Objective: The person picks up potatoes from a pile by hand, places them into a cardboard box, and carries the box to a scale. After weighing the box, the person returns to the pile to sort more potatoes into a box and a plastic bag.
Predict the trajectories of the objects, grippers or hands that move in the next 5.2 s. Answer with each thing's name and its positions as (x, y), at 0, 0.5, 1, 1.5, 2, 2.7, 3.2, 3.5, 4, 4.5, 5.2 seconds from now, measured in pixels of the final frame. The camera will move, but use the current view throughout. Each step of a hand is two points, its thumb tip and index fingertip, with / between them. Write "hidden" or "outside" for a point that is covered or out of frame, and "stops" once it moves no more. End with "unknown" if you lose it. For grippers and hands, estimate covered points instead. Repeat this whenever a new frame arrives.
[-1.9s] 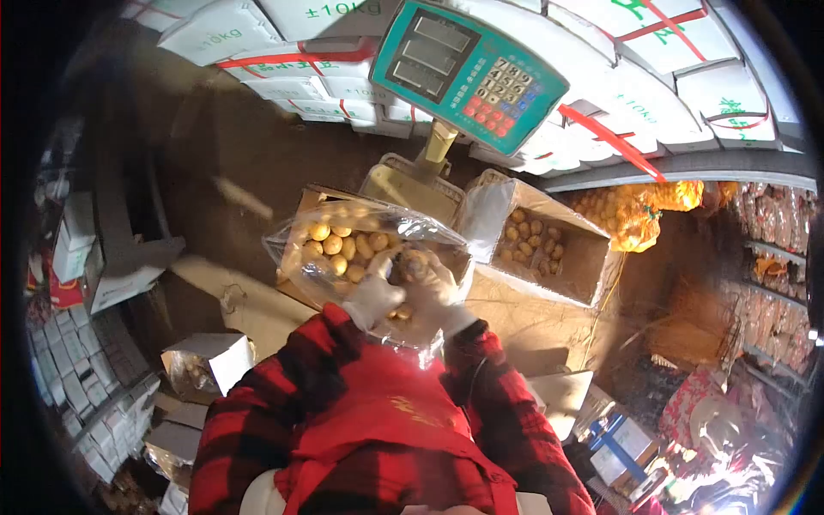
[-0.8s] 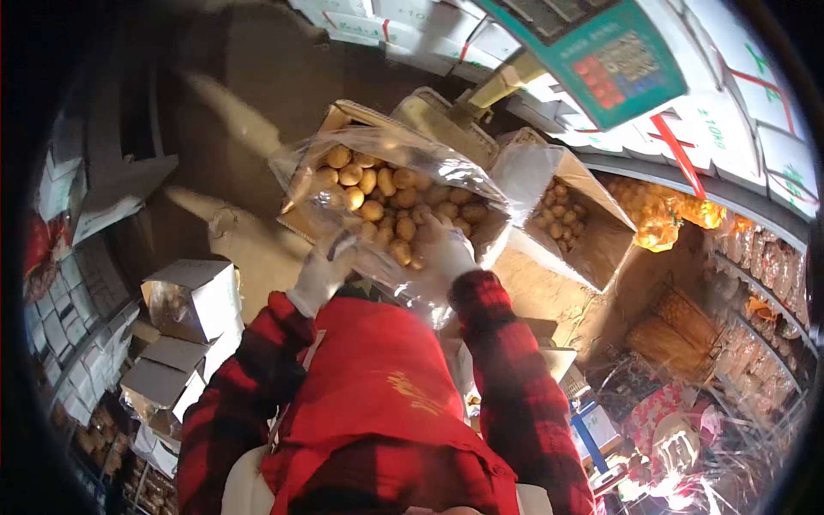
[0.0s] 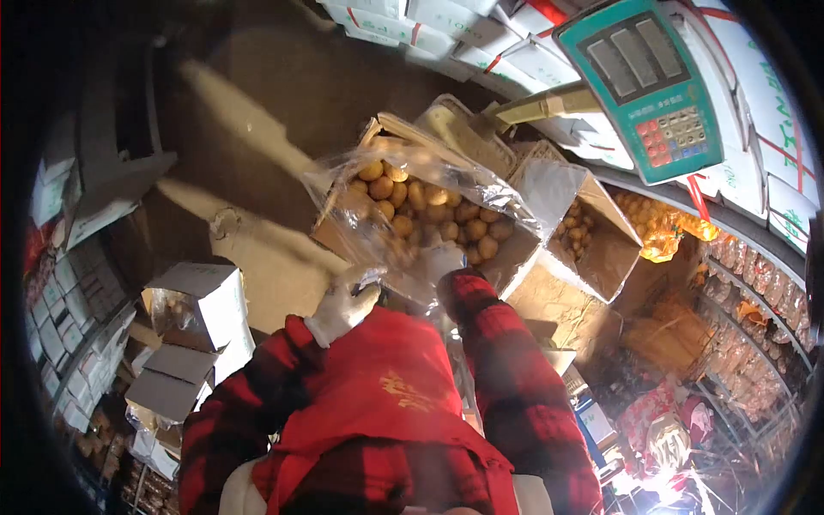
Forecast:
plastic-lined cardboard box of potatoes: (422, 216) (422, 216) (422, 216) (422, 216) (435, 220) (413, 217) (443, 217) (443, 211) (325, 224) (105, 185) hidden
yellow-brown potato: hidden (457, 287) (380, 316) (531, 307) hidden hidden hidden hidden hidden hidden hidden
left hand: (373, 290)/(383, 272) (388, 277)/(401, 254) (364, 288)/(391, 278) (381, 302)/(386, 277) (342, 199)/(337, 181) (320, 236)/(306, 207) (329, 211)/(325, 206) (338, 219)/(335, 212) (234, 302)/(238, 301) (82, 304)/(87, 293) unknown
right hand: (422, 255)/(432, 243) (443, 304)/(453, 262) (371, 340)/(377, 293) (520, 305)/(518, 286) (514, 261)/(519, 253) (439, 266)/(454, 242) (480, 267)/(491, 249) (467, 250)/(477, 229) (317, 213)/(323, 180) (101, 147)/(97, 121) unknown

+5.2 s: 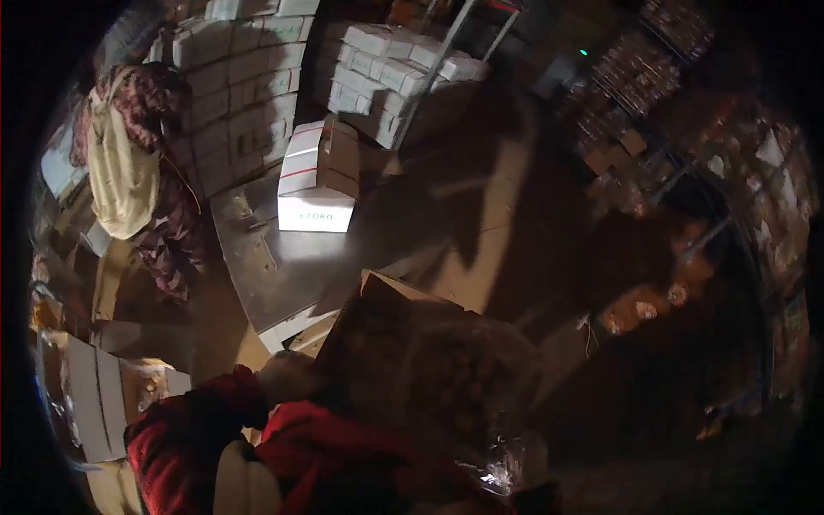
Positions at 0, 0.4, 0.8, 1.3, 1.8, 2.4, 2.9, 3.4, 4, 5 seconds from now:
plastic-lined cardboard box of potatoes: (425, 367) (461, 263) (457, 207) (428, 183) (440, 176) hidden hidden hidden hidden hidden
left hand: (322, 386)/(316, 382) (377, 269)/(374, 265) (405, 223)/(396, 232) (419, 204)/(414, 214) (422, 206)/(416, 217) (342, 408)/(337, 407) outside outside unknown
right hand: (505, 442)/(508, 428) (530, 319)/(530, 308) (525, 243)/(523, 236) (477, 182)/(479, 182) (451, 133)/(446, 127) (331, 349)/(319, 347) (210, 471)/(207, 462) outside unknown

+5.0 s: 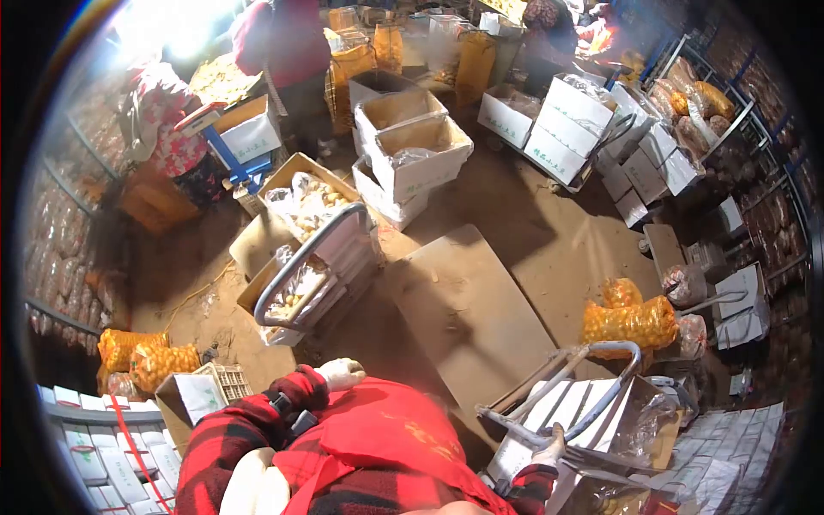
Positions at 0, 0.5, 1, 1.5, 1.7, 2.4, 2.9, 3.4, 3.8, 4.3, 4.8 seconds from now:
empty flatbed trolley with metal handle: (470, 322) (469, 334) (468, 337) (466, 329) (461, 326) (472, 311) (470, 307) (470, 304) (477, 283) (487, 261) (496, 253)
left hand: (363, 377)/(361, 374) (338, 418)/(338, 416) (328, 439)/(327, 435) (287, 285)/(279, 264) (292, 280)/(288, 271) (294, 286)/(290, 272) (293, 285)/(288, 271) (293, 286)/(289, 270) (290, 291)/(286, 273) (339, 234)/(331, 211) (368, 223)/(355, 223)
right hand: (557, 423)/(555, 426) (528, 444)/(531, 442) (534, 439)/(540, 438) (554, 438)/(561, 441) (554, 439)/(562, 440) (587, 408)/(594, 410) (595, 399)/(601, 405) (592, 401)/(599, 405) (586, 361)/(590, 364) (580, 332)/(590, 341) (602, 319)/(615, 325)

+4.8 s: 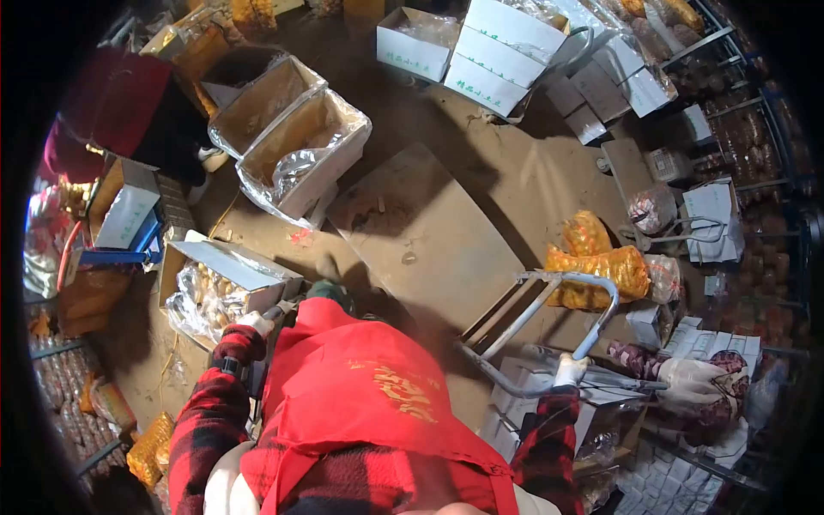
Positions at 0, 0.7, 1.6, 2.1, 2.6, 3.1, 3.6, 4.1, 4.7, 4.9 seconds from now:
empty flatbed trolley with metal handle: (431, 245) (424, 243) (461, 238) (473, 215) (444, 220) (444, 220) (440, 211) (454, 210) (493, 148) (493, 148)
left hand: (271, 323)/(259, 321) (269, 365)/(255, 356) (304, 237)/(299, 232) (296, 261)/(296, 259) (281, 213)/(281, 213) (338, 200)/(338, 205) (364, 199)/(366, 207) (384, 215)/(384, 218) (401, 190)/(403, 195) (367, 148)/(370, 152)
right hand: (563, 354)/(578, 355) (545, 394)/(555, 393) (563, 381)/(562, 386) (587, 299)/(602, 301) (397, 357)/(396, 353) (415, 250)/(417, 250) (378, 260)/(371, 268) (397, 264)/(394, 271) (440, 252)/(441, 254) (447, 210)/(450, 214)

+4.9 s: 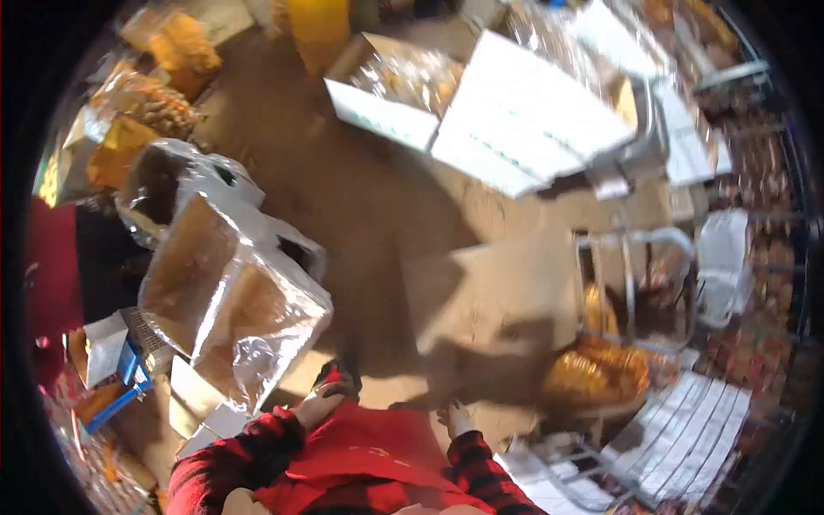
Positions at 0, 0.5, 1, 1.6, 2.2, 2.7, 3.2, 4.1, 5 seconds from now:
left hand: (342, 399)/(347, 389) (263, 294)/(267, 281) (204, 201)/(206, 200) (149, 80)/(153, 78) outside outside outside unknown
right hand: (442, 405)/(445, 397) (415, 268)/(414, 269) (358, 108)/(357, 114) (316, 40)/(319, 43) outside outside outside outside unknown

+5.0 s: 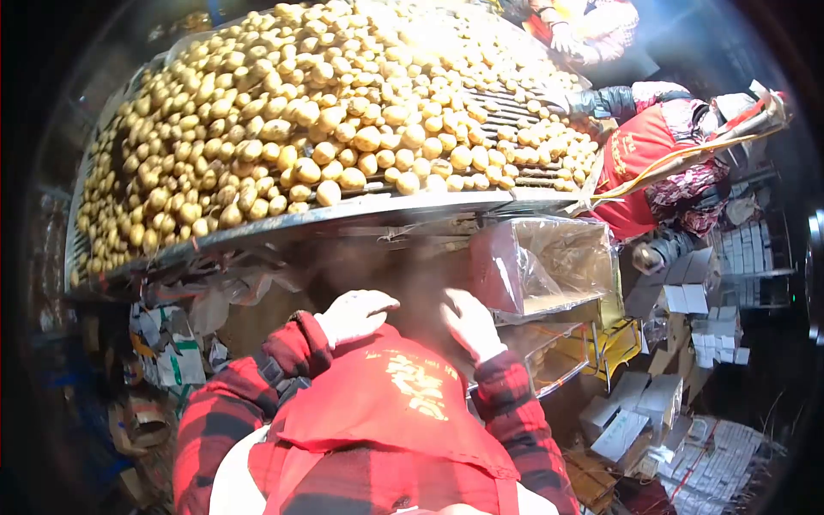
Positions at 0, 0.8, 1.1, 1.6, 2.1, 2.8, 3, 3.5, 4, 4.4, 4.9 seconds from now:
round brownish potato: hidden hidden (385, 148) (394, 137) (355, 144) (311, 139) (317, 150) (453, 133) hidden hidden hidden
pale oval potato: hidden hidden hidden (475, 136) (374, 132) (320, 119) (328, 130) (473, 126) hidden hidden hidden
pale yellow potato: hidden hidden hidden hidden hidden hidden (380, 128) (484, 148) hidden hidden hidden
round tan potato: hidden hidden hidden hidden hidden hidden (398, 145) (501, 235) (575, 346) hidden hidden
left hand: (380, 316)/(393, 303) (380, 150)/(395, 165) (387, 130)/(408, 143) (406, 122)/(420, 131) (361, 119)/(381, 132) (301, 114)/(333, 113) (312, 122)/(346, 121) (473, 128)/(489, 139) (517, 262)/(531, 257) (515, 217)/(527, 213) (466, 180)/(476, 180)
right hand: (444, 309)/(447, 293) (404, 133)/(406, 121) (422, 137)/(425, 120) (470, 126)/(469, 126) (396, 115)/(390, 108) (363, 141)/(360, 122) (385, 123)/(377, 123) (514, 217)/(493, 210) (585, 338)/(579, 340) (556, 300)/(574, 299) (507, 154)/(510, 141)

